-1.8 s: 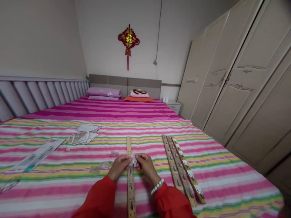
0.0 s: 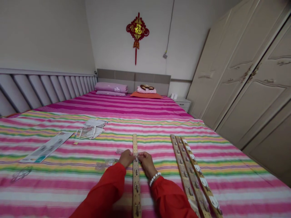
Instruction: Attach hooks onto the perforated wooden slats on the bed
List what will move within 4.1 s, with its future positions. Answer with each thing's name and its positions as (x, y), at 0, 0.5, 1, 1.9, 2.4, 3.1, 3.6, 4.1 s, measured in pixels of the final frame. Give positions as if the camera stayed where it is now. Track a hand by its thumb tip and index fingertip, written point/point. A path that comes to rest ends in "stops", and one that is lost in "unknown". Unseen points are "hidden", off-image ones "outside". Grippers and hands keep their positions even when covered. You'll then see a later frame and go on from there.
clear adhesive hook: (135, 158) (135, 159) (136, 159) (136, 161) (137, 164) stops
clear adhesive hook: (120, 151) (120, 151) (120, 151) (120, 151) (120, 151) (122, 152) (129, 149) (140, 151)
right hand: (138, 157)/(139, 155) (137, 162)/(139, 154) (133, 161)/(139, 154) (135, 162)/(135, 157) (138, 167)/(137, 163) (141, 165)/(140, 161) (144, 160)/(145, 163) (142, 151)/(142, 149)

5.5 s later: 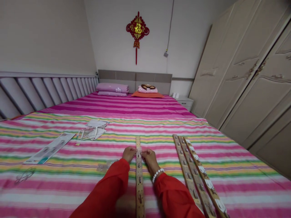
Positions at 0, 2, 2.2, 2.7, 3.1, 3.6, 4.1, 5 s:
clear adhesive hook: (139, 153) (139, 154) (139, 154) (139, 156) (141, 164) stops
clear adhesive hook: hidden hidden hidden hidden (120, 166) (121, 166) (128, 164) (141, 160)
left hand: (138, 150)/(135, 152) (139, 150)/(137, 153) (137, 151)/(136, 153) (139, 150)/(138, 156) (142, 161)/(142, 168) (117, 169)/(124, 161) unknown
right hand: (141, 153)/(142, 153) (139, 156)/(141, 150) (141, 157)/(142, 151) (142, 154)/(141, 157) (142, 160)/(144, 166) (147, 168)/(147, 171) (149, 169)/(148, 169) (145, 155)/(145, 156)

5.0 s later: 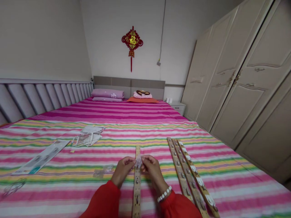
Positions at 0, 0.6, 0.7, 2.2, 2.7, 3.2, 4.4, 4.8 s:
clear adhesive hook: (138, 162) (139, 155) (139, 154) (138, 158) (138, 157) (138, 158) (138, 165) (138, 165)
left hand: (138, 161)/(136, 163) (138, 154)/(136, 156) (138, 154)/(136, 156) unknown
right hand: (142, 158)/(142, 159) (141, 153)/(142, 152) (141, 153)/(142, 152) (140, 158)/(140, 153) (138, 159)/(139, 153) unknown

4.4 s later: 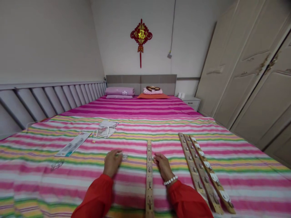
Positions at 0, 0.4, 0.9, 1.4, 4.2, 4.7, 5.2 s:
clear adhesive hook: (124, 157) (125, 158) (142, 158) (149, 156) (149, 144) stops
right hand: (155, 157)/(156, 155) (155, 158)/(156, 156) (153, 154)/(154, 157) (151, 157)/(152, 159) (150, 146)/(152, 144) (152, 144)/(154, 145) (159, 169)/(159, 173)

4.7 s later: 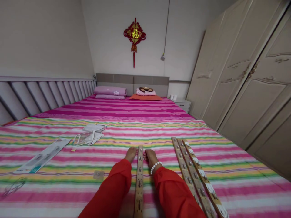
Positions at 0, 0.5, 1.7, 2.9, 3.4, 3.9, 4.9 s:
perforated wooden slat: (140, 183) (140, 183) hidden (180, 193) (184, 199) stops
right hand: (143, 151)/(146, 152) (151, 185)/(151, 189) unknown

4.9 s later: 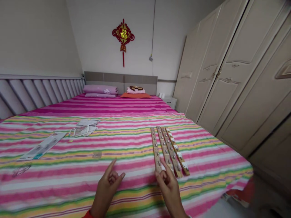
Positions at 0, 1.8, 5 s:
perforated wooden slat: (156, 151) (114, 151) (117, 162)
left hand: (123, 173)/(116, 160) (122, 156)/(117, 151) (105, 130)/(107, 136)
right hand: (157, 172)/(159, 162) (122, 165)/(119, 171) unknown

